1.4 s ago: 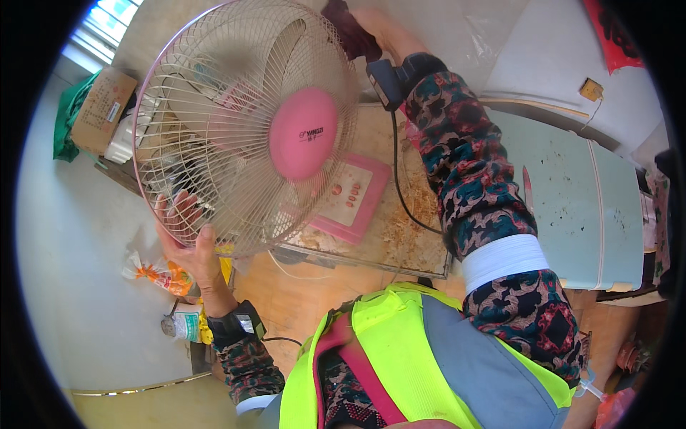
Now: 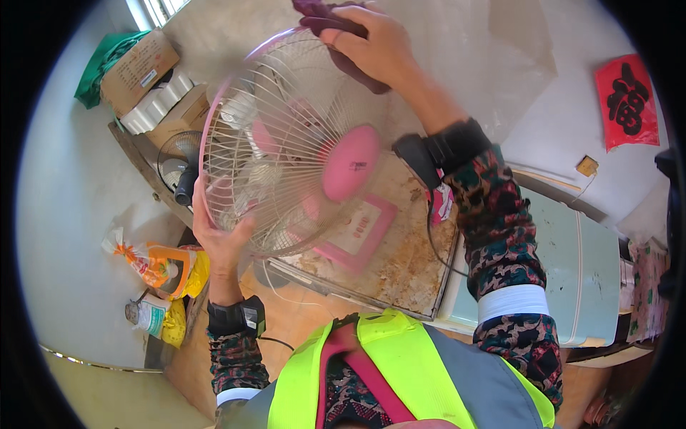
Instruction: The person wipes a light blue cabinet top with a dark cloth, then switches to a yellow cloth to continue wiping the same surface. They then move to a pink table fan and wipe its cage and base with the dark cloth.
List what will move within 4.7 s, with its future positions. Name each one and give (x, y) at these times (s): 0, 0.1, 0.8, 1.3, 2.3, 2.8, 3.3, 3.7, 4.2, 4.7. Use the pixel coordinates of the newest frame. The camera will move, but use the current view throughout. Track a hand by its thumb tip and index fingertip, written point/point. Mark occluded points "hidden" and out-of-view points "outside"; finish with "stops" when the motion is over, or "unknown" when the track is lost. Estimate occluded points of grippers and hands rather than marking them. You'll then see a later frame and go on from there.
dark maroon cloth: (341, 38) (343, 39) (326, 38) (363, 155) (364, 165) (217, 141) (378, 141) (331, 211) (391, 127) (341, 204)
pink table fan: (305, 156) (306, 158) (308, 159) (305, 158) (298, 163) (287, 198) (300, 181) (299, 162) (302, 160) (296, 163)
left hand: (251, 213)/(205, 172) (252, 215)/(205, 174) (255, 218)/(208, 173) (260, 214)/(210, 170) (270, 209)/(215, 165) (284, 209)/(229, 164) (280, 206)/(222, 163) (271, 199)/(223, 160) (263, 204)/(215, 164) (248, 201)/(207, 164)
right hand: (330, 29)/(338, 10) (331, 39)/(339, 17) (313, 24)/(313, 1) (354, 185)/(351, 167) (362, 196)/(356, 178) (249, 166)/(226, 150) (380, 132)/(384, 112) (315, 224)/(319, 200) (393, 133)/(398, 118) (348, 207)/(355, 192)

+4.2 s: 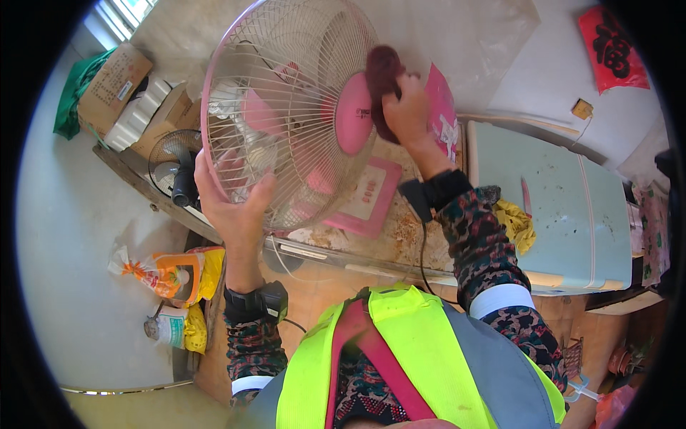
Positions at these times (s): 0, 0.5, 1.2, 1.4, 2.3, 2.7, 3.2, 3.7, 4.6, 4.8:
dark maroon cloth: (384, 84) (347, 162) (348, 163) (339, 96) (386, 115) (317, 145) (356, 107) (300, 178) (400, 123) (370, 171)
pink table fan: (300, 123) (294, 129) (291, 126) (290, 128) (294, 123) (275, 133) (288, 139) (297, 116) (322, 131) (316, 121)
left hand: (267, 175)/(209, 145) (250, 175)/(201, 148) (247, 176)/(196, 149) (249, 178)/(196, 151) (242, 181)/(193, 153) (253, 174)/(199, 148) (246, 158)/(213, 140) (247, 143)/(238, 128) (253, 146)/(245, 127) (239, 152)/(235, 131)
right hand: (387, 89)/(389, 74) (355, 166)/(360, 148) (360, 160)/(358, 141) (355, 92)/(356, 73) (378, 110)/(384, 94) (327, 143)/(319, 131) (345, 101)/(346, 81) (327, 161)/(310, 146) (395, 110)/(408, 107) (353, 184)/(366, 170)

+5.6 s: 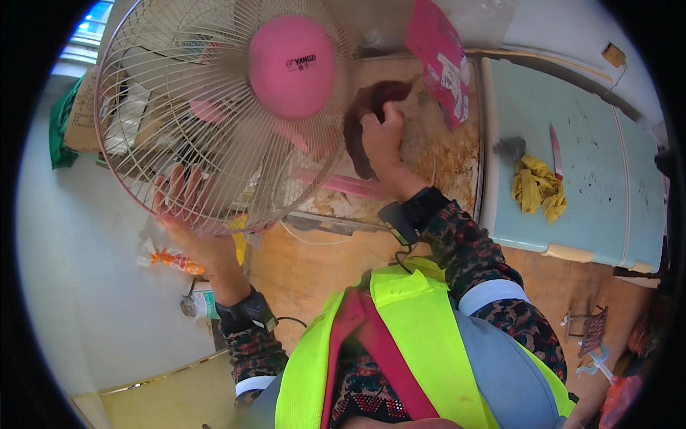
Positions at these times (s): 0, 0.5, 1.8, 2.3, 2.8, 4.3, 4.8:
dark maroon cloth: (367, 116) (371, 102) outside outside (121, 122) (121, 53) outside
pink table fan: (236, 105) (241, 88) (216, 95) (195, 125) (209, 153) (206, 154) (182, 148)
left hand: (155, 216)/(161, 176) (152, 223)/(158, 180) (189, 182)/(169, 158) (217, 164)/(177, 148) (259, 192)/(212, 147) (93, 61)/(116, 31) outside
right hand: (362, 108)/(371, 110) (366, 84)/(370, 81) outside (127, 26)/(142, 16) (179, 202)/(181, 188) (153, 190)/(100, 97) (192, 146)/(125, 80)

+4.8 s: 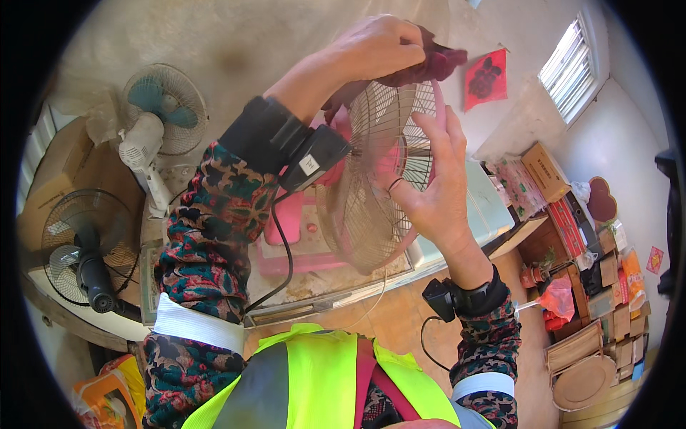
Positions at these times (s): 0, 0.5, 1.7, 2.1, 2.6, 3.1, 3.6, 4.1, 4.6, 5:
dark maroon cloth: (413, 66) (352, 122) (334, 186) (381, 135) (302, 222) (323, 122) (321, 131) (318, 136) stops
pink table fan: (370, 177) (363, 172) (365, 168) (352, 181) (347, 163) (357, 156) (369, 154) (364, 157) (367, 161) (381, 171)
left hand: (410, 54)/(406, 52) (344, 112)/(350, 107) (329, 199)/(331, 174) (378, 155)/(376, 120) (293, 199)/(296, 181) (335, 111)/(333, 107) (321, 116)/(333, 101) (321, 152)/(347, 128) (310, 117)/(320, 106) (314, 121)/(324, 109)
right hand: (390, 177)/(419, 113) (376, 177)/(417, 114) (383, 179)/(444, 105) (379, 173)/(436, 103) (388, 178)/(439, 101) (377, 176)/(428, 99) (384, 173)/(437, 96) (389, 172)/(443, 99) (381, 176)/(436, 100) (379, 175)/(439, 102)

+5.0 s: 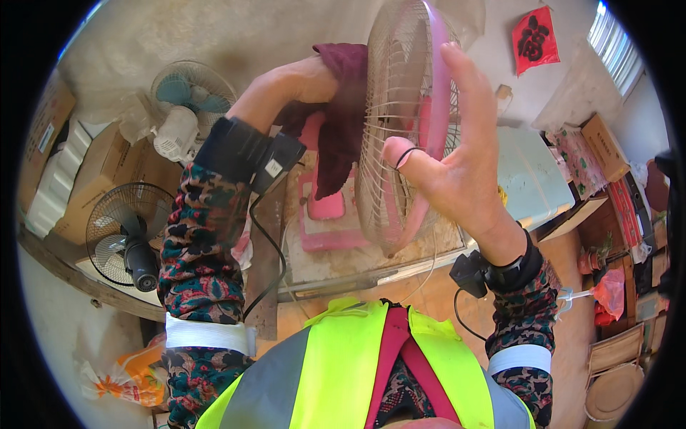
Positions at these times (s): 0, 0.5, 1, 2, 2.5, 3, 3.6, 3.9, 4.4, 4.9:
dark maroon cloth: (341, 113) (340, 111) (331, 112) (332, 128) (328, 148) (284, 125) (307, 152) (307, 137) (299, 133) (295, 139)
pink table fan: (388, 137) (378, 140) (377, 140) (380, 139) (374, 143) (363, 144) (379, 173) (385, 157) (369, 131) (367, 129)
left hand: (337, 98)/(349, 85) (350, 103)/(366, 83) (316, 100)/(333, 76) (356, 96)/(356, 78) (356, 145)/(357, 124) (306, 114)/(307, 93) (306, 113)/(309, 93) (304, 110)/(305, 90) (309, 106)/(308, 88) (320, 113)/(317, 95)
right hand: (393, 143)/(440, 48) (395, 139)/(442, 50) (402, 144)/(445, 53) (410, 148)/(448, 60) (415, 136)/(451, 55) (420, 140)/(454, 58) (428, 139)/(489, 55) (436, 131)/(490, 49) (442, 134)/(485, 57) (436, 132)/(474, 57)

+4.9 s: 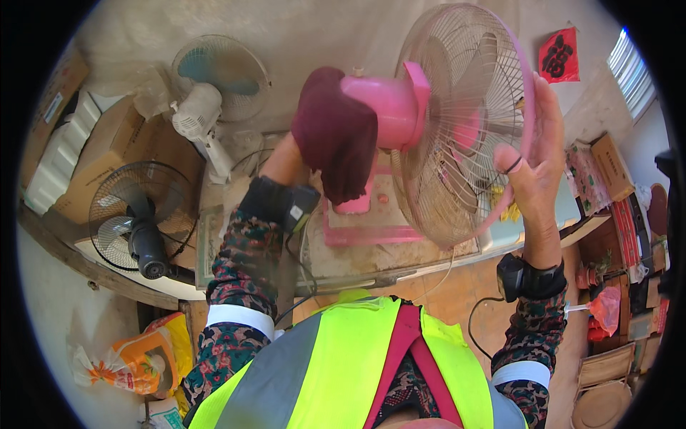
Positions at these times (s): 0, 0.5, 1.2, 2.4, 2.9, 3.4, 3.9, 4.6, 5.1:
dark maroon cloth: (334, 131) (352, 128) (364, 136) (353, 156) (378, 134) (367, 183) (373, 155) (374, 168) (368, 151)
pink table fan: (427, 131) (439, 134) (448, 152) (429, 151) (440, 161) (430, 155) (445, 151) (444, 149) (455, 143)
left hand: (364, 106)/(362, 88) (391, 108)/(393, 87) (376, 112)/(382, 93) (367, 143)/(363, 117) (368, 134)/(374, 103) (352, 193)/(363, 175) (394, 114)/(395, 79) (379, 181)/(390, 171) (392, 114)/(387, 73)
right hand: (498, 145)/(533, 78) (495, 152)/(534, 85) (486, 153)/(522, 85) (485, 141)/(514, 85) (485, 145)/(506, 91) (487, 138)/(510, 86) (492, 143)/(517, 91) (501, 137)/(515, 86) (506, 143)/(522, 93)

